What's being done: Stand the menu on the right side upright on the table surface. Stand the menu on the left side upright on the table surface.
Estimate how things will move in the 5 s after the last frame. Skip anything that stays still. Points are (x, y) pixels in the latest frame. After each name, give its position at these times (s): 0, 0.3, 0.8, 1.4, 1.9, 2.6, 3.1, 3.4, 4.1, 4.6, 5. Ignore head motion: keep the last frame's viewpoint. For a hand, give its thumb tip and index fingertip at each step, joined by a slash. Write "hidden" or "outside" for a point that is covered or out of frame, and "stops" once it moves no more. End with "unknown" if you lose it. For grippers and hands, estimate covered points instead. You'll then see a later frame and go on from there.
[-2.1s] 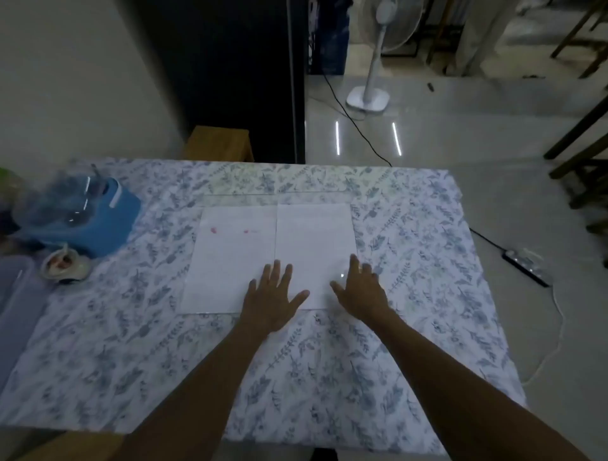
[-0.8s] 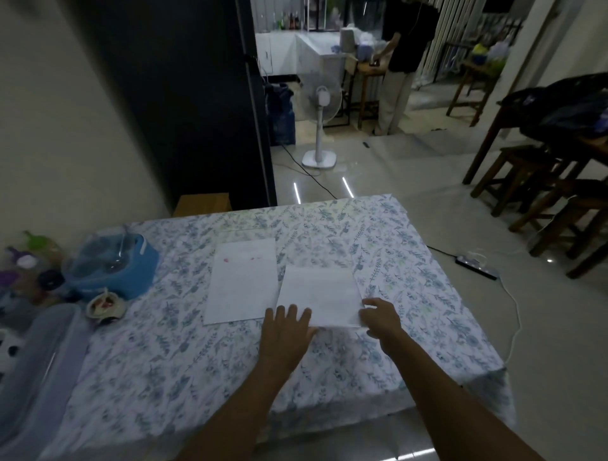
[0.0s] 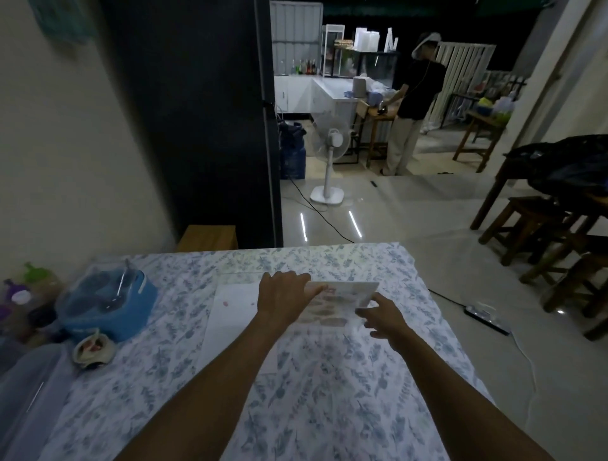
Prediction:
Thai food menu stand: (326, 306) (324, 288) (322, 281) stops
Chinese food menu stand: (233, 323) (233, 323) (233, 323) (233, 323) (233, 323) (242, 327) (224, 343) (222, 346) (218, 295) (221, 292) (224, 292)
left hand: (322, 287)/(301, 281) (311, 263)/(301, 251) (307, 260)/(303, 228) (290, 242)/(278, 223) (217, 294)/(207, 293) (206, 335)/(199, 342) (174, 337)/(170, 347) (160, 340)/(155, 344) (162, 255)/(168, 260) (171, 252)/(170, 242) (174, 254)/(158, 242)
right hand: (358, 307)/(361, 299) (346, 279)/(356, 285) (345, 272)/(355, 281) (338, 295)/(351, 298) (275, 329)/(290, 334) (267, 352)/(275, 359) (263, 364)/(263, 362) (237, 364)/(256, 362) (242, 275)/(250, 278) (242, 273)/(249, 279) (249, 283)/(254, 290)

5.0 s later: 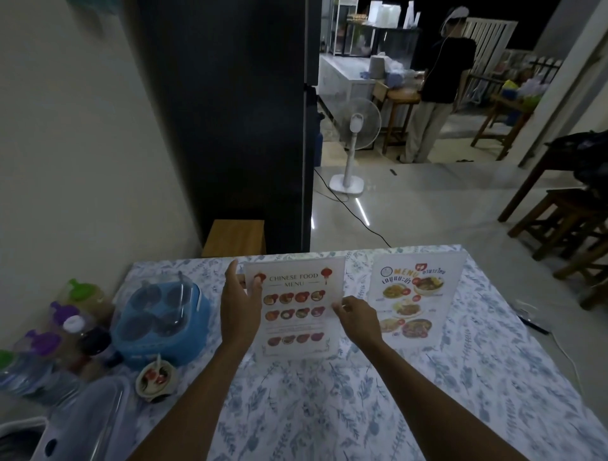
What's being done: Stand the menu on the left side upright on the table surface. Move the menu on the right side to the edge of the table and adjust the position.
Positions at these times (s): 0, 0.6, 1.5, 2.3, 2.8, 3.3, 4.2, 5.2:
Thai food menu stand: (412, 300) (412, 300) (412, 300) (413, 288) (455, 256) (446, 225) (442, 216) (446, 217)
left hand: (257, 275)/(235, 260) (281, 292)/(248, 277) (397, 334)/(364, 318) (394, 312)/(382, 302) (442, 275)/(429, 271) (427, 263)/(424, 258) (424, 254)/(420, 247) (433, 334)/(432, 319)
right hand: (335, 304)/(338, 311) (360, 316)/(358, 320) (469, 355)/(472, 348) (441, 321)/(440, 317) (478, 282)/(477, 279) (470, 253)/(475, 256) (466, 251)/(469, 255) (489, 311)/(491, 305)

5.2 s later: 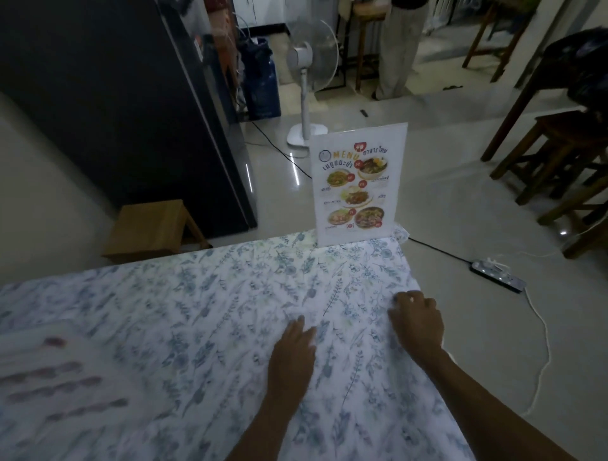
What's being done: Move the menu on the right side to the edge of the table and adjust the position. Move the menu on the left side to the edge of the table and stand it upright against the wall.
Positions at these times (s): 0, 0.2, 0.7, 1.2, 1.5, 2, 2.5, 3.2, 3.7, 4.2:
Chinese food menu stand: (62, 390) (62, 390) (62, 390) (62, 390) (66, 362) (75, 283) (11, 252) outside outside outside
left hand: (313, 360)/(315, 338) (281, 434)/(290, 412) outside outside/(33, 449) (46, 407)/(41, 411) (46, 319)/(45, 321) (59, 306)/(35, 302) outside outside outside
right hand: (396, 319)/(401, 308) (358, 377)/(370, 349) outside/(212, 457) (141, 448)/(169, 395) (152, 399)/(158, 400) (130, 328)/(144, 325) (70, 292)/(79, 289) (20, 294)/(29, 288) outside/(14, 289) outside/(1, 293)

